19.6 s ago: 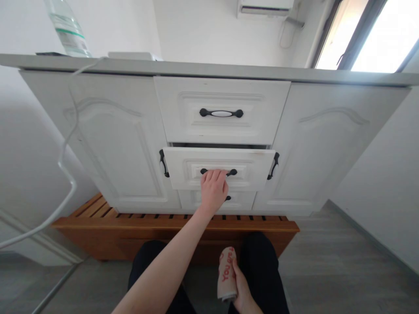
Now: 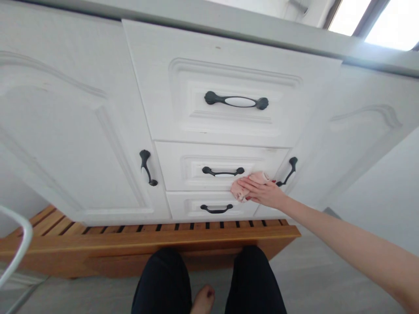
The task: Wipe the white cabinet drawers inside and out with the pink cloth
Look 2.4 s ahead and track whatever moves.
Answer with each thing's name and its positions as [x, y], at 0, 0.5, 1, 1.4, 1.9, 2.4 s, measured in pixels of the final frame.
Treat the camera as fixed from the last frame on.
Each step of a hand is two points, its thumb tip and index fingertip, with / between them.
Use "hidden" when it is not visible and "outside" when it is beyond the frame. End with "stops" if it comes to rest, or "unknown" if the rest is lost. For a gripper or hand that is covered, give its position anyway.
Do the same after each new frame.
pink cloth: [247, 186] [254, 204] [271, 289] [261, 260] [257, 231] [264, 252]
white drawer with black handle: [216, 207] [216, 207] [217, 206] [218, 226] [220, 243] [220, 267]
left hand: [209, 301]/[216, 297] [221, 225]/[226, 208] [222, 226]/[224, 208] [224, 250]/[228, 232] [229, 273]/[231, 251] [236, 300]/[237, 276]
right hand: [250, 197]/[239, 190] [257, 217]/[250, 203] [263, 283]/[259, 264] [260, 277]/[264, 253] [265, 246]/[254, 227] [273, 267]/[262, 251]

